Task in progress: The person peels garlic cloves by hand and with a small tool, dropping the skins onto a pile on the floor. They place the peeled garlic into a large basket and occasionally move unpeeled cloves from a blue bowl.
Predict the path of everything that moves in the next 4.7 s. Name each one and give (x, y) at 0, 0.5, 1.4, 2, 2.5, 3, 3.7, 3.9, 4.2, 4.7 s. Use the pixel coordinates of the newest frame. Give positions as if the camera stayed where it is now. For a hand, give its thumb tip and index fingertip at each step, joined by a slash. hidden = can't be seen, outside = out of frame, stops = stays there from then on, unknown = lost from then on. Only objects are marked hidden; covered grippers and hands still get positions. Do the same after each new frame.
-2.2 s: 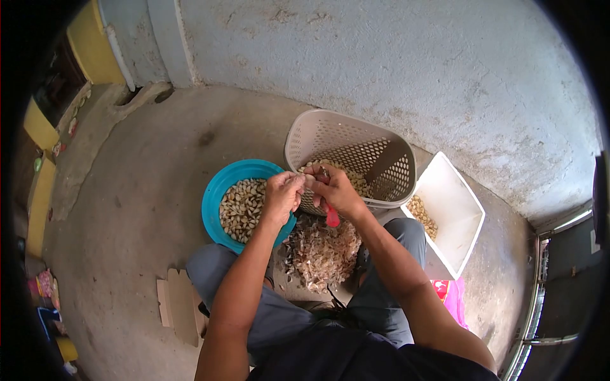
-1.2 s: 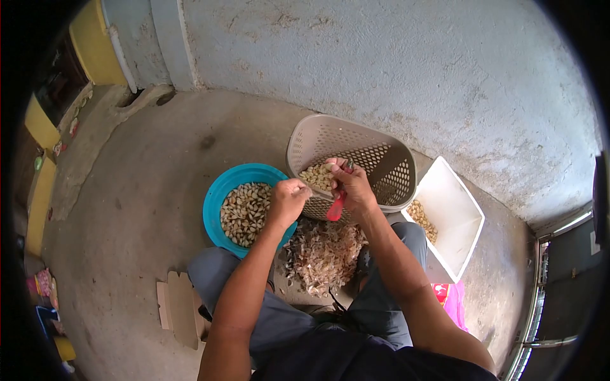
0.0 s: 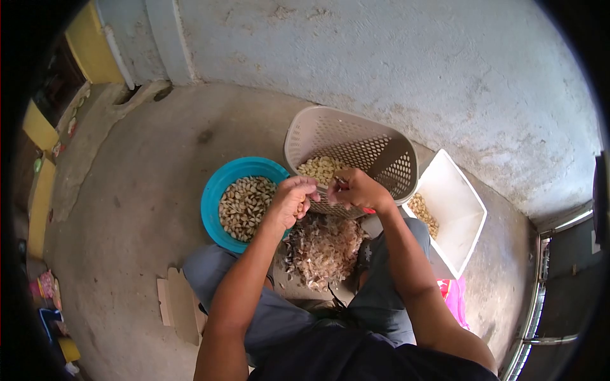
red utility knife: (368, 209) hidden hidden (343, 204) hidden hidden (343, 197) (334, 191) (326, 182) (330, 182)
garlic clove: hidden hidden hidden (302, 175) (308, 178) (308, 179) (304, 177) (312, 181) (314, 180) (318, 185)
handful of unpeeled garlic cloves: (301, 207) (305, 196) (300, 201) (290, 198) (294, 200) (294, 200) (291, 199) (297, 203) (301, 205) hidden
left hand: (313, 185)/(317, 185) (300, 165)/(317, 180) (305, 175)/(309, 179) (297, 173)/(304, 167) (303, 176)/(310, 173) (302, 175)/(309, 172) (298, 172)/(305, 172) (305, 176)/(312, 177) (311, 176)/(314, 182) (315, 181)/(317, 185)
right hand: (333, 198)/(331, 195) (314, 200)/(311, 184) (312, 195)/(310, 180) (321, 176)/(323, 174) (306, 188)/(314, 191) (307, 183)/(318, 188) (320, 195)/(324, 186) (317, 188)/(326, 182) (314, 188)/(326, 181) (322, 191)/(330, 185)

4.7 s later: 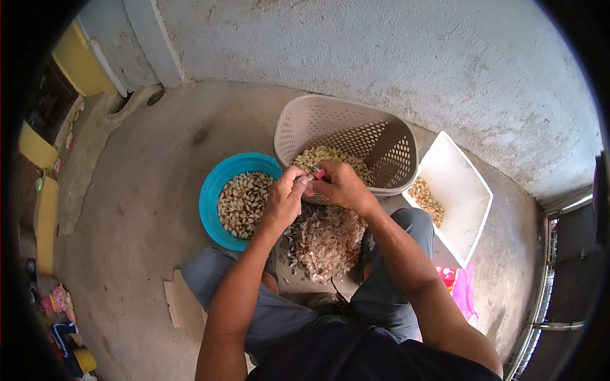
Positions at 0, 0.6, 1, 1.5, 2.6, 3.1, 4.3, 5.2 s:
red utility knife: (320, 175) (328, 176) (327, 183) (326, 195) (329, 199) (329, 195) (347, 187) (339, 195)
garlic clove: (307, 180) (308, 171) (305, 177) (304, 175) (302, 179) (303, 173) (325, 166) (317, 180)
left hand: (304, 176)/(307, 179) (302, 174)/(307, 181) (301, 176)/(307, 184) (295, 175)/(299, 183) (293, 175)/(295, 176) (296, 173)/(299, 175) (329, 212)/(328, 206) (311, 186)/(312, 191)
right hand: (311, 186)/(320, 179) (309, 176)/(314, 170) (308, 173)/(315, 172) (310, 173)/(308, 172) (303, 180)/(305, 176) (308, 175)/(307, 169) (330, 169)/(323, 159) (316, 181)/(314, 174)

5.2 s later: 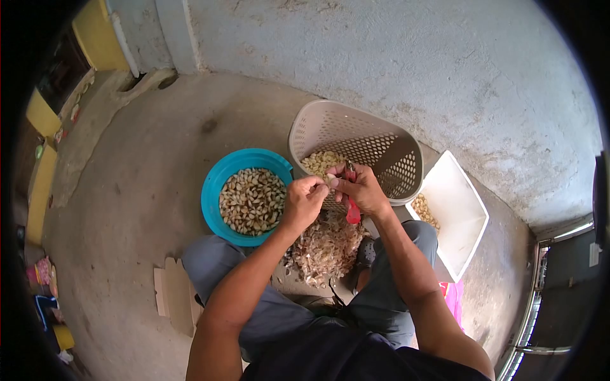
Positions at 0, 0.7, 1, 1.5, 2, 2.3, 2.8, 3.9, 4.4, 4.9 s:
red utility knife: (352, 198) (354, 197) (364, 197) (363, 195) (356, 192) (356, 197) (355, 199) hidden (356, 203) (337, 182)
garlic clove: (332, 181) (332, 182) (341, 183) (341, 181) (333, 180) (337, 183) (334, 181) (311, 172) (316, 175) (323, 183)
left hand: (326, 186)/(326, 191) (327, 185)/(325, 189) (332, 191)/(327, 192) (342, 195)/(342, 196) (333, 187)/(327, 199) (335, 187)/(329, 200) (330, 186)/(326, 198) (304, 166)/(313, 177) (309, 166)/(319, 174) (314, 171)/(323, 181)
right hand: (332, 181)/(330, 175) (332, 185)/(330, 179) (346, 178)/(339, 174) (347, 178)/(340, 172) (337, 180)/(333, 176) (342, 172)/(338, 173) (332, 179)/(333, 179) (320, 191)/(318, 167) (334, 176)/(337, 179) (322, 190)/(337, 189)

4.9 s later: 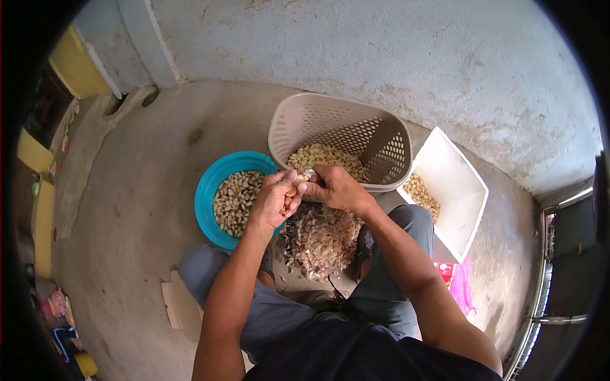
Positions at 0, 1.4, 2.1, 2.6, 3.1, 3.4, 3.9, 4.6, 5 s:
red utility knife: (315, 177) (319, 181) (316, 206) (321, 198) (327, 189) (330, 184) (346, 161) (320, 190) (329, 173)
garlic clove: (301, 180) (306, 184) (311, 209) (309, 186) (308, 185) (316, 186) hidden hidden hidden
handful of unpeeled garlic cloves: (289, 197) (293, 200) (297, 219) (298, 200) (297, 199) (304, 202) (288, 191) (303, 206) (296, 204)
left hand: (290, 169)/(301, 178) (299, 172)/(310, 183) (307, 193)/(313, 206) (301, 174)/(312, 186) (304, 172)/(313, 185) (311, 171)/(318, 179) (287, 162)/(303, 174) (294, 157)/(317, 172) (301, 169)/(313, 176)
right hand: (300, 187)/(318, 184) (308, 197)/(326, 185) (314, 219)/(328, 204) (330, 214)/(333, 196) (327, 217)/(337, 203) (317, 194)/(319, 179) (341, 176)/(341, 161) (314, 200)/(307, 181) (313, 183)/(314, 178)

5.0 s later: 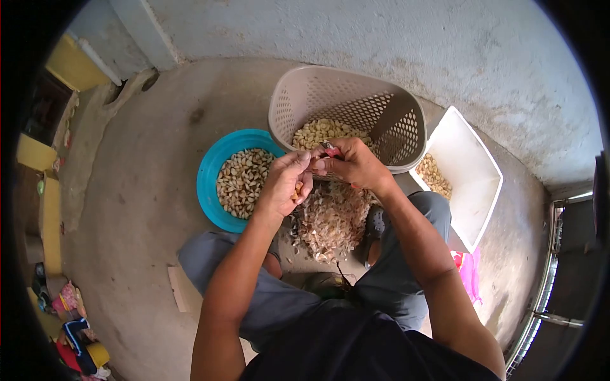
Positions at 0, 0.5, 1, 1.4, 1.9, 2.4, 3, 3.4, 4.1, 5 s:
garlic clove: (314, 164) (312, 159) (310, 159) (310, 159) (304, 163) (306, 160) (308, 158) (303, 164) (313, 177) (307, 181)
left hand: (303, 150)/(316, 158) (305, 152)/(310, 160) (305, 153)/(311, 160) (305, 153)/(312, 161) (300, 160)/(307, 162) (299, 153)/(307, 161) (299, 157)/(306, 156) (294, 153)/(305, 156) (309, 170)/(317, 171) (303, 171)/(309, 173)
right hand: (317, 166)/(317, 160) (312, 169)/(331, 160) (311, 168)/(329, 160) (311, 167)/(328, 159) (306, 172)/(320, 171) (315, 170)/(332, 166) (305, 170)/(324, 160) (309, 177)/(324, 164) (314, 191)/(322, 175) (311, 192)/(324, 182)

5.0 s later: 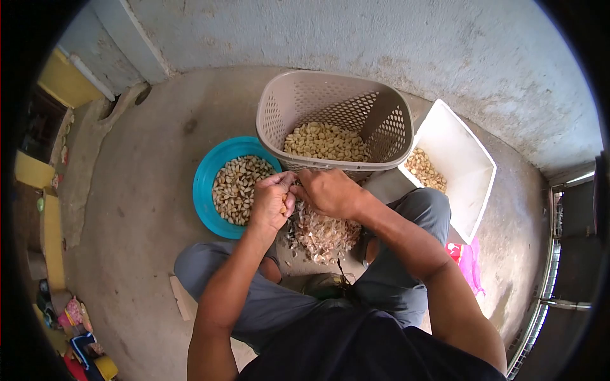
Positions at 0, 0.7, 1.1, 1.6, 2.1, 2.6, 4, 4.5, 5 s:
red utility knife: hidden (340, 185) (334, 181) (321, 171) (341, 184) (334, 183) (329, 190) (327, 190) (323, 185)
garlic clove: (295, 183) (293, 177) (301, 177) (311, 174) (313, 174) (308, 166) (306, 171) (300, 174) (297, 168)
left hand: (290, 174)/(296, 175) (284, 173)/(291, 175) (291, 171)/(301, 175) (304, 172)/(309, 172) (299, 176)/(303, 169) (301, 170)/(305, 173) (302, 175)/(302, 178) (296, 173)/(298, 179) (297, 172)/(297, 177)
right hand: (298, 193)/(311, 183) (309, 197)/(304, 182) (314, 185)/(310, 162) (313, 179)/(319, 169) (320, 170)/(315, 166) (311, 171)/(313, 161) (313, 162)/(310, 159) (304, 171)/(304, 171) (299, 171)/(301, 168)

